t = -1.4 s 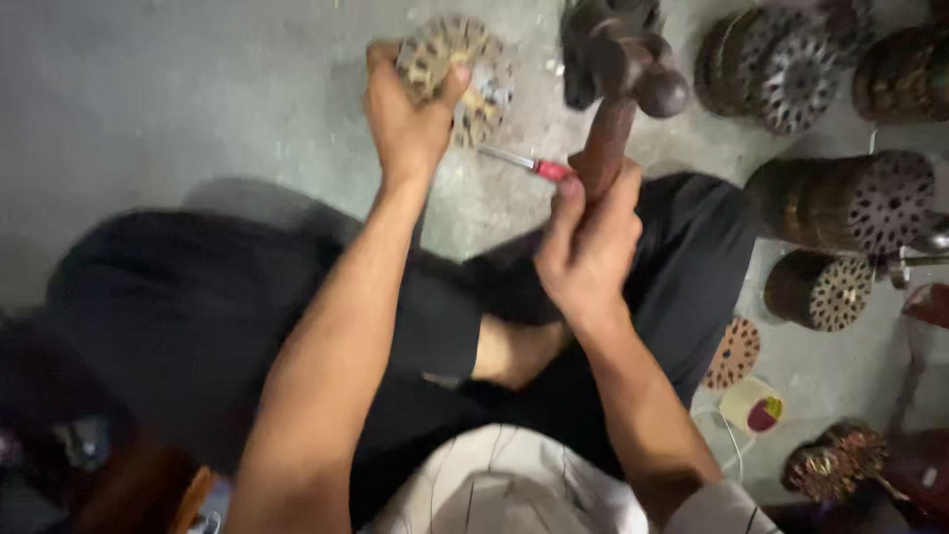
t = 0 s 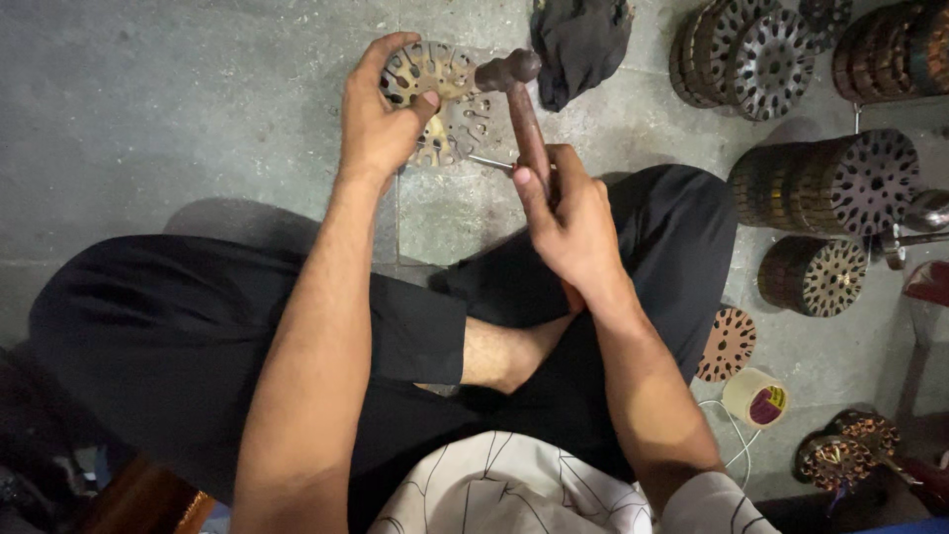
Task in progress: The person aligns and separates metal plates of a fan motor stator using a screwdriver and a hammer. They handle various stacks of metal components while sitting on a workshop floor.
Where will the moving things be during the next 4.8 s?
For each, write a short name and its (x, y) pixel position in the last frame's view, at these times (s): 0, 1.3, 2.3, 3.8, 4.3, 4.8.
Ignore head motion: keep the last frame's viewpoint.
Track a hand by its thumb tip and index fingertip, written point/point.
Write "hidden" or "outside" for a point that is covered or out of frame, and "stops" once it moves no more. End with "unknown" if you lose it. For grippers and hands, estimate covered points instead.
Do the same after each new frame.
left hand: (433, 97)/(417, 37) (424, 98)/(388, 48) (424, 77)/(399, 68) (428, 100)/(397, 48) (425, 99)/(406, 49) (425, 95)/(410, 38)
right hand: (519, 170)/(534, 165) (509, 180)/(529, 182) (516, 177)/(529, 148) (531, 166)/(538, 180) (528, 171)/(539, 175) (527, 190)/(544, 182)

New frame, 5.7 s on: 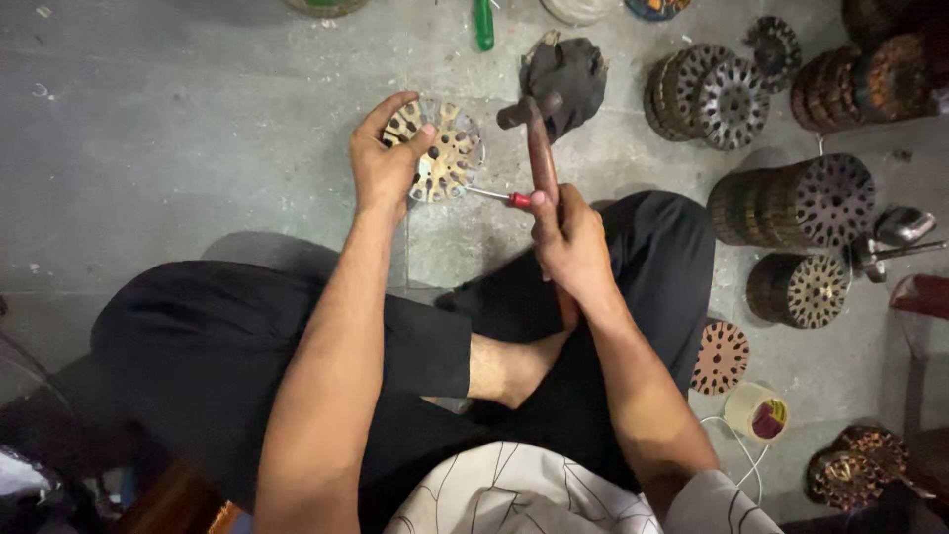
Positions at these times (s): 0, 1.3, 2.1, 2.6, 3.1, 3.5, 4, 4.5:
ball-peen hammer with wooden handle: (544, 178) (512, 186) (535, 143) (532, 147) (524, 179) (516, 182) (559, 171) (517, 149)
brass-tinted stator plate stack: (433, 148) (446, 152) (455, 164) (450, 157) (452, 155) (449, 144) (447, 169) (445, 180)
left hand: (433, 135)/(415, 100) (440, 148)/(420, 119) (451, 148)/(425, 118) (453, 140)/(418, 128) (446, 139)/(418, 126) (445, 144)/(417, 130) (443, 152)/(421, 141) (453, 149)/(433, 134)
right hand: (534, 193)/(540, 212) (515, 229)/(538, 222) (492, 162)/(520, 150) (490, 164)/(516, 157) (519, 209)/(533, 205) (526, 227)/(539, 202) (532, 193)/(549, 199) (478, 179)/(504, 166)

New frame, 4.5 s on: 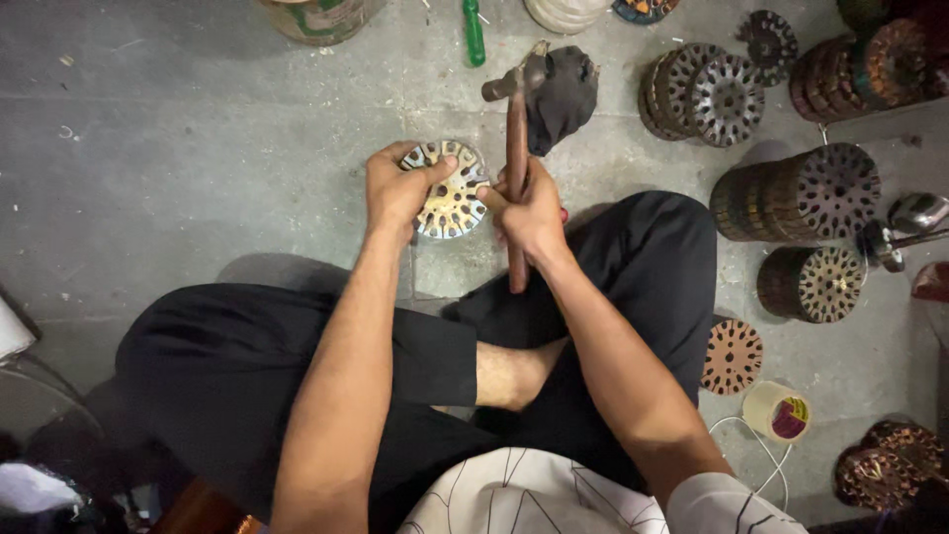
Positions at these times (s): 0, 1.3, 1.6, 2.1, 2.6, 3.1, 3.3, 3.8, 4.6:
ball-peen hammer with wooden handle: (516, 156) (522, 133) stops
brass-tinted stator plate stack: (445, 190) (506, 193) (523, 226) (774, 338) (740, 346) (733, 348) (741, 352) stops
shiny grey stator plate stack: (727, 99) (727, 99) (727, 99) (727, 99) (727, 99) (727, 99) (727, 99) (729, 75) (354, 167)
left hand: (453, 160)/(433, 147) (479, 181)/(520, 167) (491, 157)/(516, 150) (473, 188)/(479, 141) (459, 180)/(469, 140) (447, 214)/(462, 170) (424, 215)/(437, 180) (439, 180)/(448, 161) (263, 153)/(338, 107)
right hand: (478, 188)/(504, 173) (469, 277)/(507, 183) (488, 296)/(542, 186) (723, 364)/(801, 304) (706, 383)/(763, 315) (712, 372)/(730, 312) (730, 299)/(764, 253) (689, 102)/(803, 30) (551, 103)/(559, 62)

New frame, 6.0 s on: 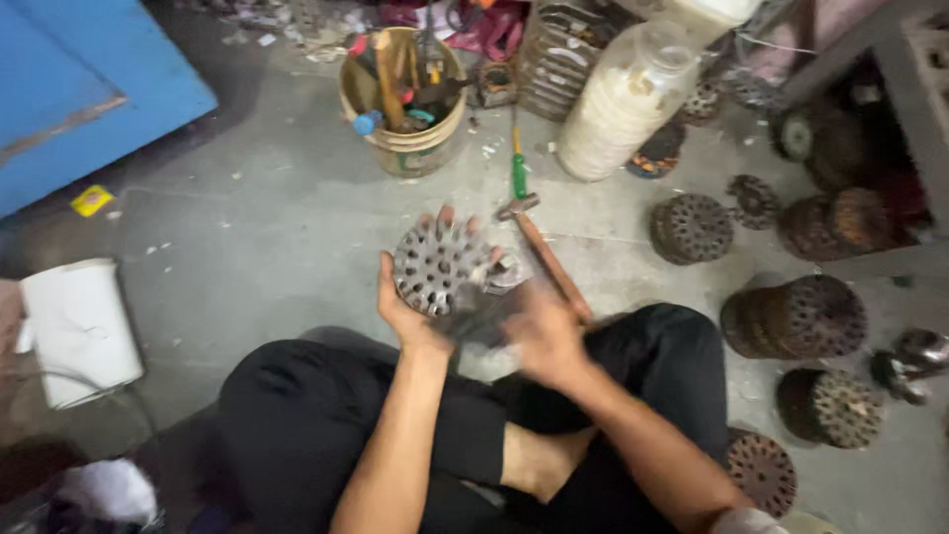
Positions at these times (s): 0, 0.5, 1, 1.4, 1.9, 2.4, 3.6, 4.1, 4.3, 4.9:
shiny grey stator plate stack: (442, 267) (498, 268) (476, 280) (462, 266) (297, 250) (262, 308) stops
dark grey stator plate stack: (698, 227) (698, 227) (698, 227) (698, 227) (698, 227) (726, 210) (526, 238) (524, 238) (503, 241) (491, 242)
dark cloth rag: (482, 314) (517, 218) (482, 262) (609, 234) (601, 246) stops
left hand: (399, 253)/(431, 218) (442, 245)/(495, 225) (451, 253)/(474, 225) (430, 241)/(434, 217) (336, 281)/(297, 230) (342, 266)/(306, 212) (469, 230)/(514, 219) (465, 232)/(509, 215) (470, 234)/(481, 217) (474, 233)/(475, 208)
right hand: (517, 322)/(519, 297) (515, 251)/(523, 240) (487, 286)/(493, 263) (598, 252)/(617, 222) (659, 251)/(698, 219) (667, 220)/(742, 199) (503, 299)/(548, 210) (509, 293)/(541, 217) (512, 280)/(518, 249) (511, 275)/(509, 262)

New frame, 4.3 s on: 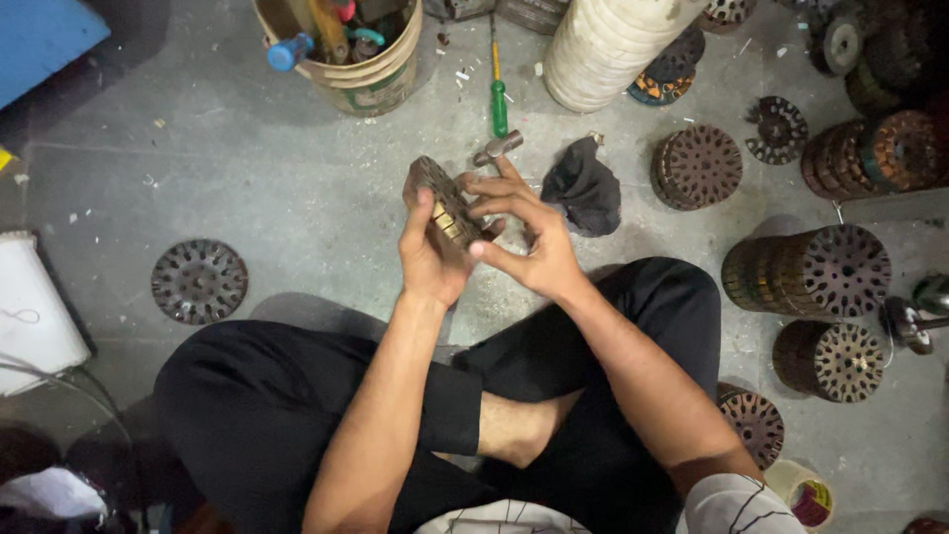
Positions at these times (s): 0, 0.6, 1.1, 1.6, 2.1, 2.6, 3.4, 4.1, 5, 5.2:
ball-peen hammer with wooden handle: (509, 174) (509, 174) (509, 174) (524, 185) (528, 259) (533, 246) (513, 275) (528, 251) (521, 262) (546, 261)
dark grey stator plate stack: (445, 211) (440, 209) (436, 202) (452, 200) (464, 213) (471, 209) (466, 226) (462, 209) (463, 213) (466, 217)
left hand: (418, 193)/(436, 168) (423, 193)/(428, 158) (393, 191)/(438, 170) (406, 183)/(432, 176) (420, 190)/(433, 204) (432, 190)/(440, 206) (433, 199)/(441, 211) (458, 223)/(449, 221) (463, 227)/(453, 226) (466, 230)/(455, 233)
right hand: (469, 250)/(474, 212) (469, 242)/(467, 226) (457, 276)/(443, 233) (532, 214)/(542, 185) (522, 280)/(540, 279) (526, 279)/(540, 278) (514, 295)/(532, 294) (520, 284)/(538, 283) (515, 288)/(533, 291) (534, 279)/(544, 292)

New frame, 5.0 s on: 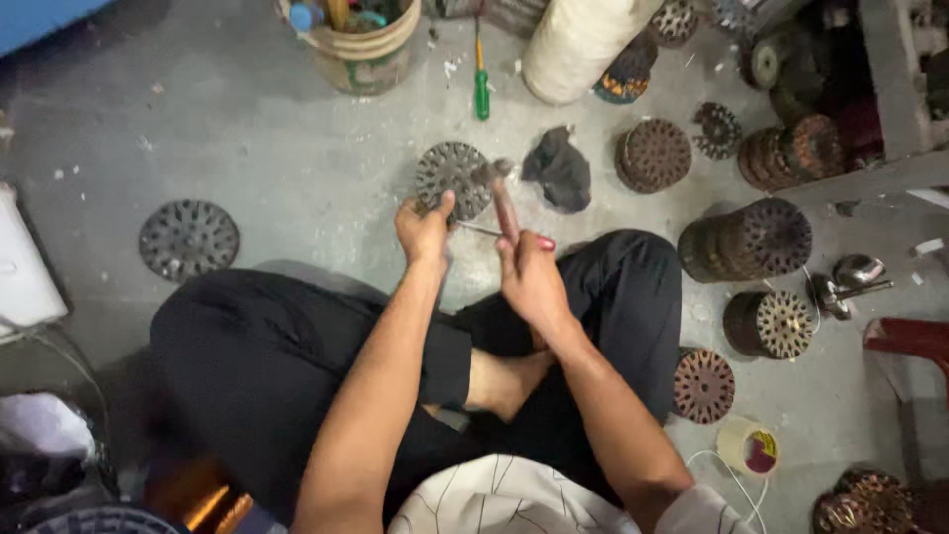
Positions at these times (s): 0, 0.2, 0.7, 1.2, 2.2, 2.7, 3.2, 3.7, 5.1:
ball-peen hammer with wooden handle: (507, 220) (529, 218) (522, 218) (523, 219) (510, 220) (526, 213) stops
dark grey stator plate stack: (452, 181) (454, 186) (457, 190) stops
right hand: (502, 242)/(517, 247) (520, 233)/(527, 248) (512, 234)/(520, 248) (512, 234)/(522, 248) (510, 240)/(528, 241) (519, 244)/(532, 244) stops

